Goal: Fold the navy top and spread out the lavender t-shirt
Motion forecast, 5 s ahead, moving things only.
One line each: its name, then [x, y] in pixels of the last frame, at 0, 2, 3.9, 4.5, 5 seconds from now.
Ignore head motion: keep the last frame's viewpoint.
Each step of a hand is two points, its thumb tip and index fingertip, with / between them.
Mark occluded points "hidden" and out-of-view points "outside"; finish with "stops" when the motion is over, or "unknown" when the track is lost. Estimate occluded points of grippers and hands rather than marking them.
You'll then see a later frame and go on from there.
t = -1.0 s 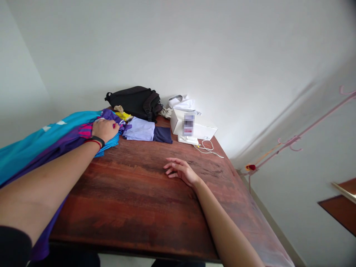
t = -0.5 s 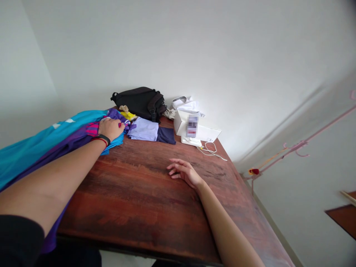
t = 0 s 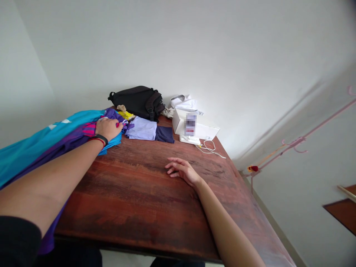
lavender t-shirt: [142, 129] [152, 126] hidden [155, 163] [157, 158]
left hand: [123, 124]/[117, 125] [151, 119]/[153, 115] unknown
right hand: [173, 165]/[168, 160] [175, 159]/[170, 157] [175, 157]/[171, 160] [173, 160]/[171, 165] [165, 171]/[166, 160]

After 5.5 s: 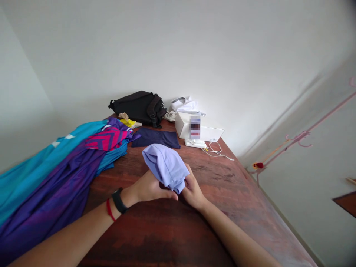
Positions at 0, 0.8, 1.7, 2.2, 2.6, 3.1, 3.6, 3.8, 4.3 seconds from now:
lavender t-shirt: [167, 167] [170, 169] [167, 163] [166, 172] [166, 173] [165, 165] [164, 173] stops
left hand: [177, 197]/[180, 173] [172, 182]/[174, 173] [151, 150]/[150, 146] [161, 155]/[158, 157] [166, 161]/[163, 163] [151, 146]/[145, 150] [152, 162]/[150, 151] [150, 162]/[150, 157] [154, 150]/[154, 151]
right hand: [175, 181]/[171, 172] [178, 184]/[175, 179] [202, 160]/[202, 165] [193, 163]/[195, 157] [175, 180]/[174, 169] [207, 158]/[209, 165] [198, 158]/[194, 162] [189, 164]/[188, 164] [197, 169]/[200, 172]

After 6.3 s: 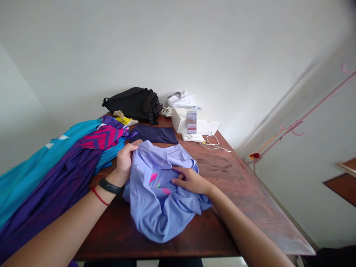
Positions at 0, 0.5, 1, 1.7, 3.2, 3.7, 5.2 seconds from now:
left hand: [138, 146]/[139, 148] [165, 166]/[165, 162] [165, 171]/[159, 172] [163, 172]/[154, 171] [160, 165]/[156, 168] [163, 158]/[166, 158] [165, 181]/[169, 163]
right hand: [172, 181]/[169, 168] [174, 175]/[173, 160] [172, 176]/[168, 171] [172, 176]/[168, 172] [172, 177]/[168, 172] [172, 177]/[169, 174] [193, 162]/[192, 165]

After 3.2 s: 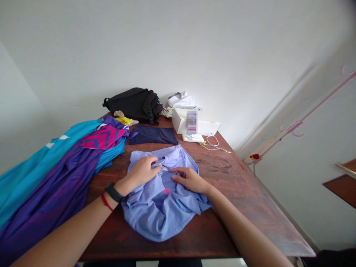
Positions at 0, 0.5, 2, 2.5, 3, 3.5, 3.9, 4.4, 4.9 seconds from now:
lavender t-shirt: [164, 194] [164, 194] [167, 193] [172, 191] [174, 190] [176, 192] [178, 192] [188, 183] [186, 184]
left hand: [161, 165]/[156, 169] [164, 159]/[167, 159] [165, 181]/[170, 163] [161, 164]/[165, 161] [160, 158]/[163, 161] [170, 177]/[177, 179] [174, 183]/[180, 169] [166, 160]/[165, 161] [167, 160]/[163, 160]
right hand: [172, 177]/[169, 173] [172, 177]/[169, 174] [193, 163]/[192, 165] [202, 157]/[198, 156] [186, 165]/[184, 168] [174, 183]/[172, 172] [184, 161]/[184, 167] [199, 153]/[199, 154] [195, 153]/[191, 155]

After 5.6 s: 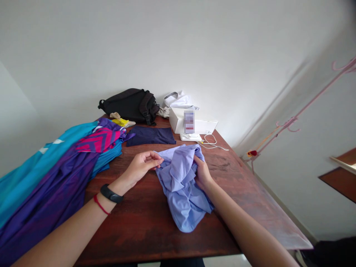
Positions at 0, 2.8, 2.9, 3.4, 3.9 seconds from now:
lavender t-shirt: [184, 185] [179, 207] [179, 205] [184, 202] [184, 203]
left hand: [164, 161]/[161, 161] [150, 210]/[174, 206] [143, 234]/[171, 215] [168, 225]/[180, 201] [171, 218]/[181, 194]
right hand: [190, 154]/[187, 153] [204, 148]/[205, 145] [203, 148]/[205, 146] [196, 151]/[198, 147] [192, 152]/[195, 148]

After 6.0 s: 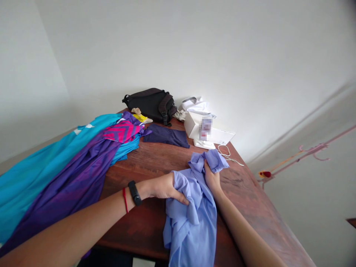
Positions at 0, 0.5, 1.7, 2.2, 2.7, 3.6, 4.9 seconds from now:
left hand: [191, 209]/[192, 198] [191, 208]/[197, 190] [191, 209]/[194, 195] [190, 209]/[195, 199] [193, 213]/[195, 202] [189, 209]/[196, 199] unknown

